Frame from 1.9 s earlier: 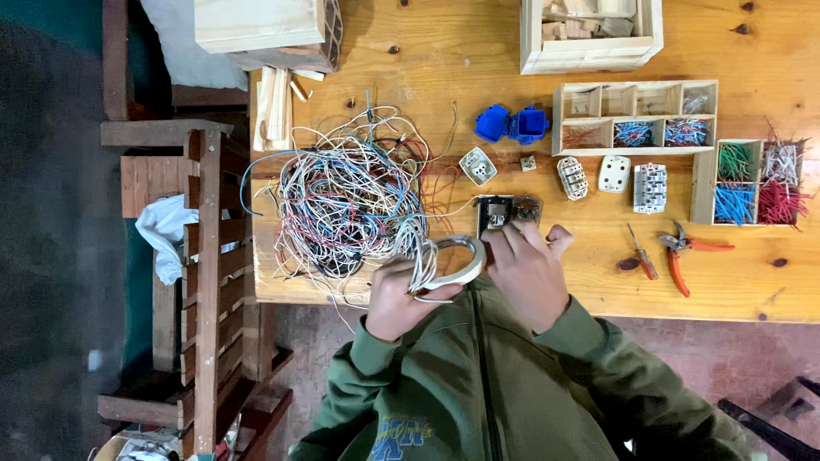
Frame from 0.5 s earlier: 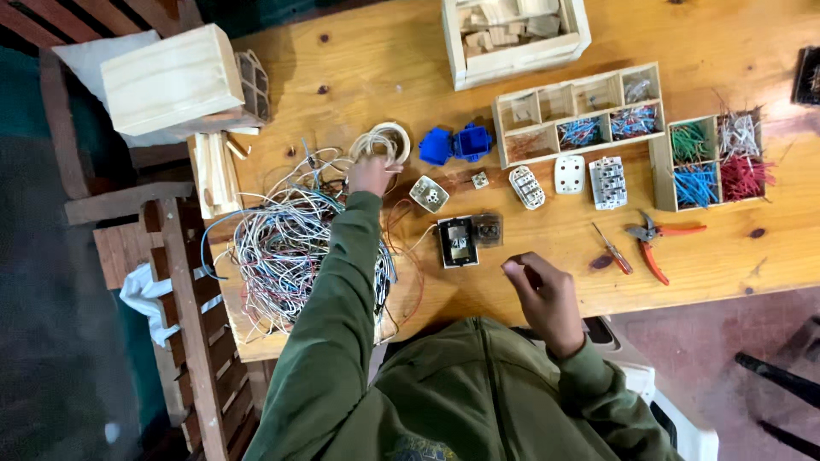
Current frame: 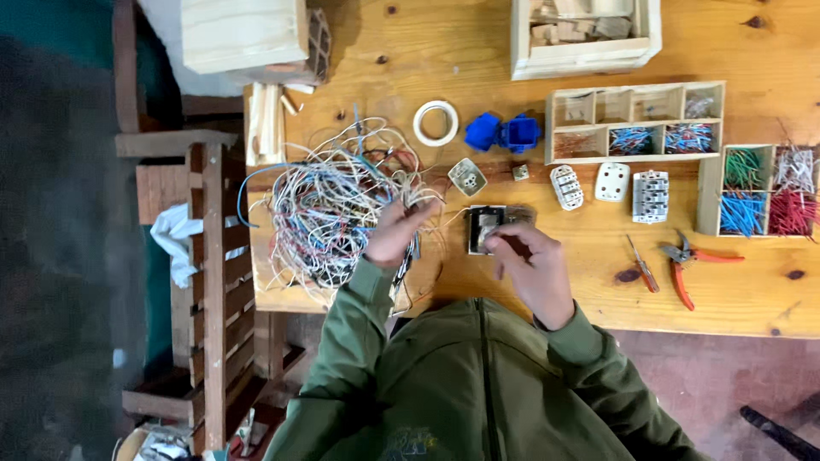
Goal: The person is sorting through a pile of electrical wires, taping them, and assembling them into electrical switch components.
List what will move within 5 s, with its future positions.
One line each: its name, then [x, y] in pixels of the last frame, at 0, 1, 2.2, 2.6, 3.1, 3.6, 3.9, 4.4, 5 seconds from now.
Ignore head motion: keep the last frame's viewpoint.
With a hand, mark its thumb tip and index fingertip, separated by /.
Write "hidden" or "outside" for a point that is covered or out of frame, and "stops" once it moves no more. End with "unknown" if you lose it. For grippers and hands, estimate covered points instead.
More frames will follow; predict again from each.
coil of white wire: [420, 205] [402, 255] [403, 310] [416, 283] [421, 274] [423, 279] [428, 278] [436, 302] [436, 322]
left hand: [432, 205]/[433, 211] [377, 238]/[380, 267] [412, 333]/[410, 320] [419, 293]/[417, 295] [429, 304]/[432, 299] [438, 303]/[434, 303] [437, 293]/[435, 297] [426, 281]/[429, 306] [430, 286]/[419, 316]
right hand: [490, 241]/[486, 244] [407, 280]/[398, 260] [420, 317]/[406, 302] [437, 299]/[425, 291] [440, 294]/[426, 285] [444, 310]/[429, 287] [437, 315]/[426, 284] [431, 297]/[418, 281] [439, 300]/[423, 287]

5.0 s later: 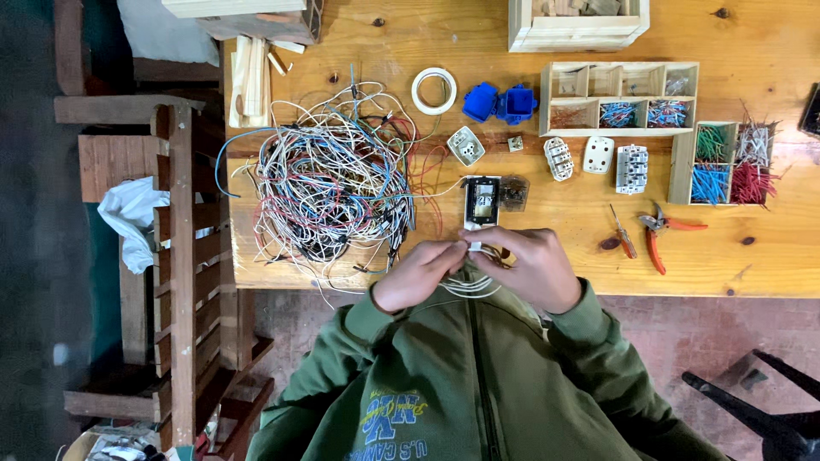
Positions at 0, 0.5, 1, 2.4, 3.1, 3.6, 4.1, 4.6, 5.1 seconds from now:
coil of white wire: [469, 273] [478, 281] [472, 281] [479, 285] [487, 279] [485, 288] [486, 284] [490, 286] [494, 286]
left hand: [458, 240]/[447, 270] [469, 269]/[445, 290] [456, 242]/[449, 277] [464, 241]/[470, 252] [474, 241]/[452, 265] [464, 233]/[470, 249] [468, 231]/[453, 256] [475, 242]/[449, 273] [472, 273]/[449, 302]
right hand: [475, 249]/[461, 235] [471, 284]/[457, 241] [486, 267]/[464, 251] [482, 253]/[467, 249] [492, 256]/[475, 238] [484, 266]/[473, 253] [484, 251]/[476, 251] [490, 262]/[481, 254] [483, 285]/[472, 279]

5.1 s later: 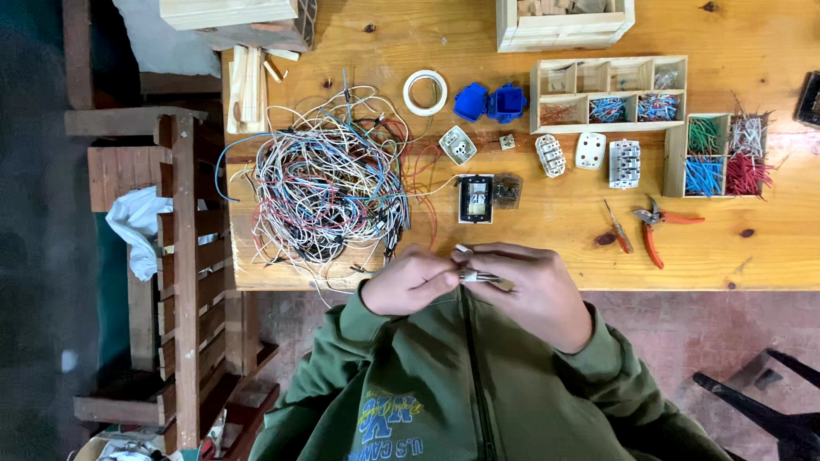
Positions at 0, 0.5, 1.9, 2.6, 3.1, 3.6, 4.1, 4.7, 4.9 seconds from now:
coil of white wire: [479, 277] [483, 271] [480, 261] [476, 268] [471, 262] [470, 261] [474, 258] [470, 250] [469, 245]
left hand: [458, 265]/[437, 295] [452, 269]/[479, 261] [463, 233]/[458, 268] [467, 255]/[463, 284] [461, 259]/[430, 242] [458, 246]/[450, 267] [448, 238]/[455, 257] [451, 234]/[452, 226] [454, 240]/[455, 226]
right hand: [467, 275]/[456, 269] [468, 282]/[476, 270] [479, 252]/[470, 237] [472, 267]/[496, 224] [482, 262]/[503, 244] [474, 251]/[460, 242] [464, 243]/[467, 243] [463, 229]/[468, 239] [464, 231]/[463, 238]

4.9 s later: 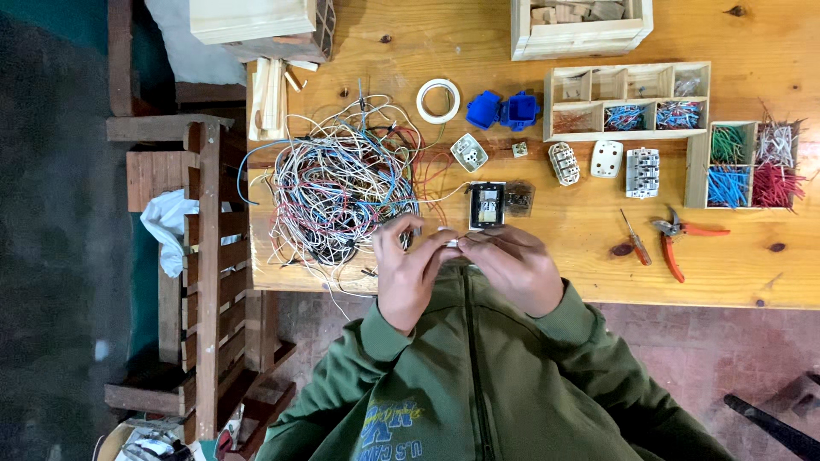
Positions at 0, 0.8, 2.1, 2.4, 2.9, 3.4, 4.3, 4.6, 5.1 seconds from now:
coil of white wire: [466, 254] [491, 231] [484, 210] [472, 204] [478, 258] [472, 259] [444, 200] [439, 106] [464, 56]
left hand: [454, 249]/[454, 234] [452, 233]/[461, 242] [470, 244]/[476, 235] [461, 221]/[470, 222] [467, 252]/[466, 235] [453, 224]/[465, 238] [420, 176]/[434, 190] [412, 93]/[424, 101] [443, 56]/[448, 52]
right hand: [460, 240]/[460, 247] [457, 248]/[464, 221] [472, 246]/[476, 230] [470, 230]/[463, 224] [493, 227]/[506, 212] [478, 227]/[470, 212] [447, 178]/[446, 172] [440, 106]/[462, 123] [470, 56]/[489, 47]

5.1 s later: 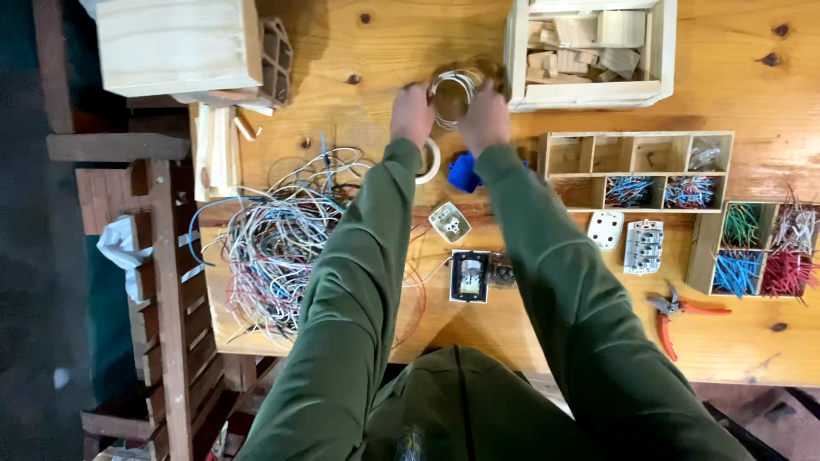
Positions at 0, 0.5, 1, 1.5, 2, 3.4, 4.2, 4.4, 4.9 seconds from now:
short white wire: [417, 282] [417, 282] [417, 282] [389, 286] [361, 355] [407, 439] [385, 379] [394, 376] [399, 371]
left hand: [428, 98]/[433, 92] [424, 106]/[418, 109] [406, 317]/[409, 318] [356, 328]/[351, 317] [343, 315]/[327, 290] [378, 400]/[395, 373] [353, 360]/[356, 333] [402, 385]/[396, 371] [386, 382]/[403, 381]
right hand: [459, 105]/[481, 94] [463, 133]/[486, 118] [447, 327]/[449, 323] [397, 304]/[407, 275] [378, 372]/[370, 368] [453, 413]/[435, 410] [410, 422]/[410, 408] [413, 426]/[411, 414] [418, 387]/[421, 369]

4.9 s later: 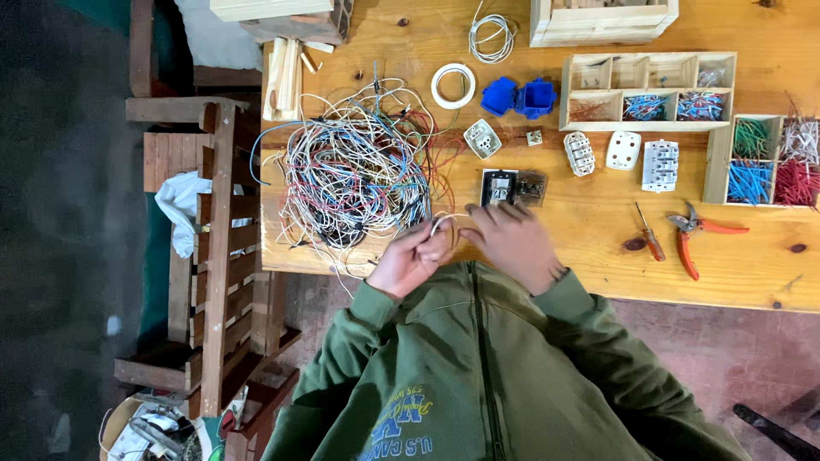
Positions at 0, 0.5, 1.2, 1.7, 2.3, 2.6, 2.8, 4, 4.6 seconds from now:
roll of white masking tape: [452, 86] [452, 86] [452, 86] [452, 86] [452, 86] [451, 81] [436, 86] [427, 208] [425, 208]
short white wire: [445, 219] [444, 212] [468, 252] [445, 230] [404, 182] [397, 171] [392, 144] [416, 189] [406, 188]
left hand: [434, 226]/[449, 226] [426, 211]/[427, 222] [442, 217]/[464, 255] [430, 215]/[430, 243] [395, 170]/[398, 189] [392, 157]/[397, 172] [392, 138]/[402, 150] [432, 197]/[436, 204] [410, 194]/[420, 206]
right hand: [462, 227]/[466, 210] [457, 223]/[448, 213] [493, 233]/[497, 234] [465, 236]/[467, 228] [472, 89]/[483, 79] [474, 82]/[483, 75] [444, 101]/[462, 109] [472, 196]/[467, 197] [499, 197]/[477, 200]

